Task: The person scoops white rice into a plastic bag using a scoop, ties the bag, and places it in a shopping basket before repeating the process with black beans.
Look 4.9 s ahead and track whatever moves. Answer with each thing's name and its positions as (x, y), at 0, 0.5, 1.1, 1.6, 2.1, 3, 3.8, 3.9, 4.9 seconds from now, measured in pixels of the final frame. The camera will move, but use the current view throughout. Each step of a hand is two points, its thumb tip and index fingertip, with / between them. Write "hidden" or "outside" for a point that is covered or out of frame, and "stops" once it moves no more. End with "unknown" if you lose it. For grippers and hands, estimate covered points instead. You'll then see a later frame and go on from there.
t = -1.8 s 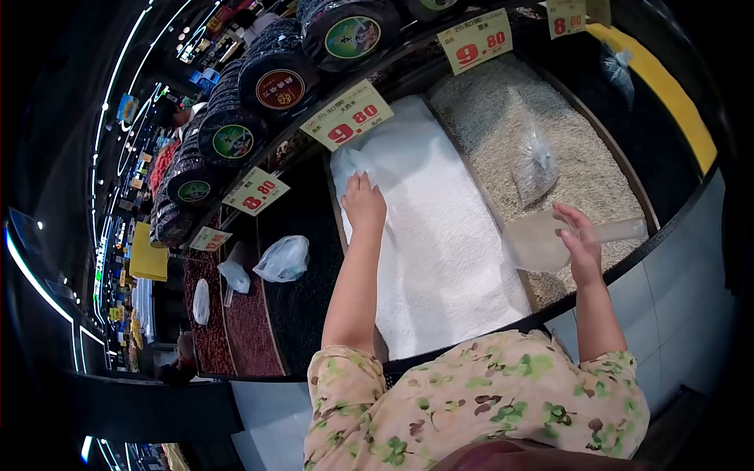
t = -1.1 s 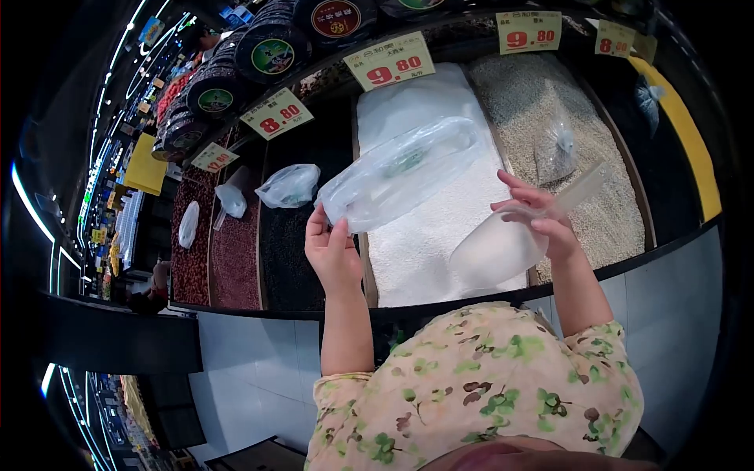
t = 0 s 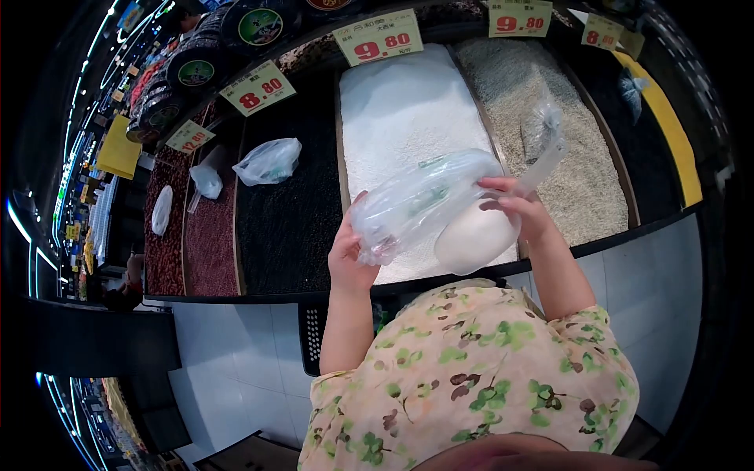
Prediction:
translucent plastic scoop: (487, 225) (520, 229) (502, 157) (479, 156) (468, 162) (475, 186) (468, 231) (467, 230) (499, 197)
clear plastic bag with green print: (422, 203) (451, 228) (445, 263) (448, 257) (446, 258) (446, 255) (454, 265) (454, 265) (452, 250)
left hand: (355, 237)/(367, 198) (391, 272)/(399, 263) (397, 273)/(398, 263) (406, 276)/(407, 254) (407, 280)/(403, 261) (408, 276)/(399, 254) (421, 269)/(408, 240) (421, 269)/(408, 241) (425, 260)/(416, 247)
right hand: (501, 203)/(481, 183) (532, 212)/(517, 195) (509, 145)/(514, 133) (473, 148)/(476, 138) (497, 150)/(489, 144) (511, 166)/(489, 163) (492, 201)/(474, 195) (488, 203)/(473, 196) (505, 200)/(503, 168)

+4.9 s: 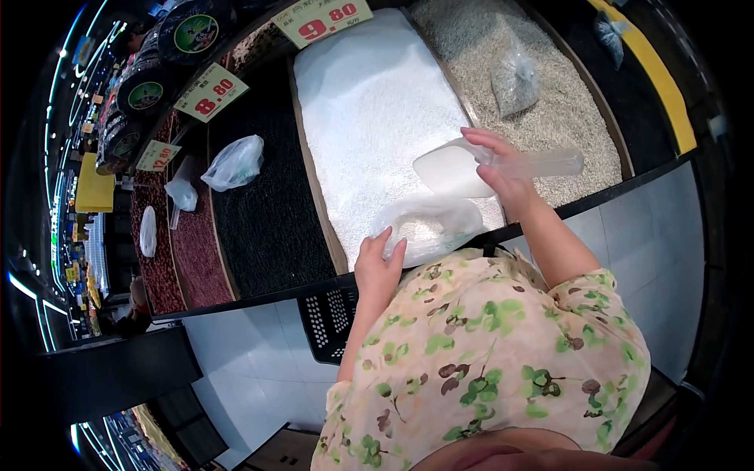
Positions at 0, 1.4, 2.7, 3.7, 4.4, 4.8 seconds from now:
translucent plastic scoop: (469, 168) (441, 143) (439, 219) (441, 145) (437, 149) (464, 170)
clear plastic bag with green print: (429, 228) (428, 229) (416, 245) (426, 226) (425, 230) (427, 232)
right hand: (475, 172)/(470, 136) (474, 120)/(454, 120) (440, 223)/(425, 192) (451, 125)/(449, 123) (468, 124)/(449, 124) (492, 135)/(470, 136)

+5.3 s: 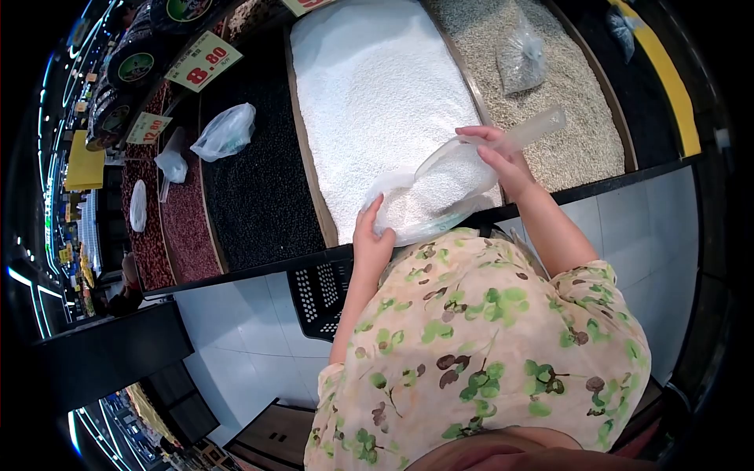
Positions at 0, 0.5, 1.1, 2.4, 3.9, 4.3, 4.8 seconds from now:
translucent plastic scoop: (469, 165) (463, 171) (475, 98) (463, 134) (473, 73) (434, 74) (434, 90)
clear plastic bag with green print: (422, 211) (421, 210) (422, 205) (422, 205) (411, 198) (413, 198) (420, 199)
left hand: (387, 229)/(380, 195) (388, 231)/(380, 197) (388, 225)/(383, 200) (385, 224)/(378, 197) (369, 216)/(370, 205) (371, 216)/(370, 204) (380, 215)/(374, 202)
right hand: (478, 151)/(463, 135) (463, 182)/(450, 146) (487, 85)/(491, 76) (496, 103)/(474, 101) (486, 58)/(488, 51) (431, 61)/(434, 55) (467, 70)/(454, 70)

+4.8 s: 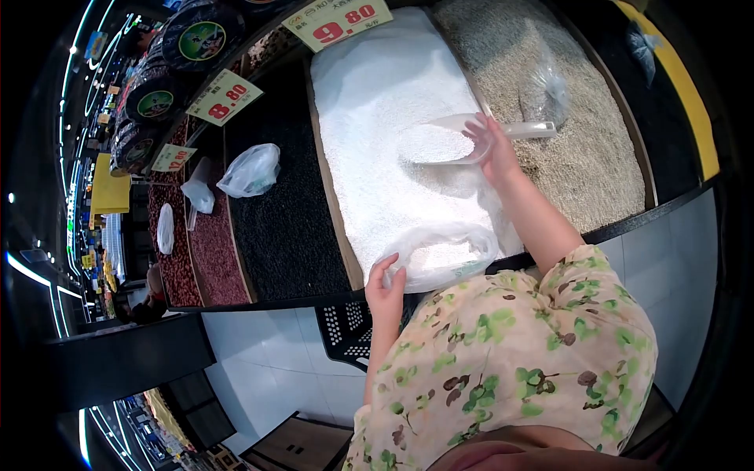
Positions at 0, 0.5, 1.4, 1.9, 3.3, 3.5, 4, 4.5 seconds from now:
translucent plastic scoop: (457, 139) (483, 175) (482, 219) (474, 145) (487, 182) (476, 211) (464, 240) (492, 154)
left hand: (403, 271)/(397, 258) (408, 275)/(395, 249) (400, 277)/(385, 247) stops
right hand: (490, 118)/(476, 116) (513, 141)/(491, 138) (481, 232)/(467, 196) (480, 129)/(480, 120) (519, 149)/(498, 144) (502, 177)/(483, 167) (460, 242)/(446, 207) (510, 146)/(508, 131)

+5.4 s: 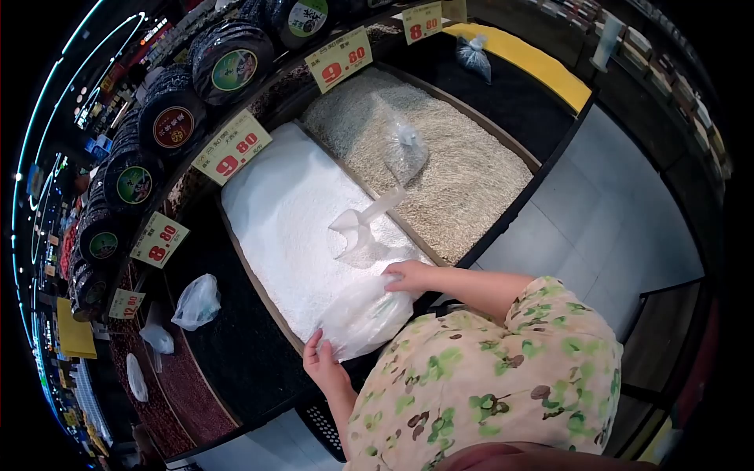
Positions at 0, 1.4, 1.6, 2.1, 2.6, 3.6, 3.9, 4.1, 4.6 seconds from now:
clear plastic bag with green print: (366, 318) (351, 343) (349, 343) (329, 331) (357, 340) (349, 369) (345, 356) (353, 355) (371, 336)
left hand: (327, 344)/(319, 332) (378, 334)/(359, 304) (360, 322)/(344, 298) (321, 322)/(306, 313) (372, 329)/(365, 311) (285, 408)/(281, 403) (254, 440)/(248, 437) (358, 406)/(338, 391) (390, 369)/(384, 366)
right hand: (388, 291)/(384, 278) (325, 338)/(325, 337) (320, 355)/(311, 345) (389, 339)/(363, 295) (369, 350)/(339, 311) (376, 346)/(362, 347) (380, 334)/(363, 332) (384, 333)/(364, 332) (372, 300)/(360, 298)

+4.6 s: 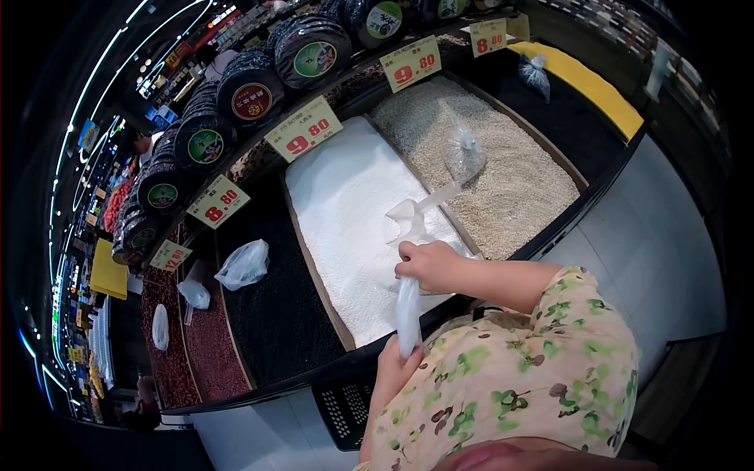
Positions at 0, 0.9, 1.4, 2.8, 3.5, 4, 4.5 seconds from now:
clear plastic bag with green print: (409, 312) (369, 357) (411, 353) (360, 352) (372, 386) (393, 364) (432, 329)
left hand: (419, 347)/(414, 345) (386, 343)/(371, 329) (377, 327)/(372, 302) (359, 356)/(350, 353) (354, 377)/(347, 377) (393, 370)/(380, 362) (432, 334)/(424, 334)
right hand: (416, 278)/(406, 274) (362, 345)/(361, 347) (419, 350)/(418, 351) (366, 348)/(354, 337) (358, 374)/(353, 372) (389, 349)/(382, 349) (428, 322)/(419, 324)

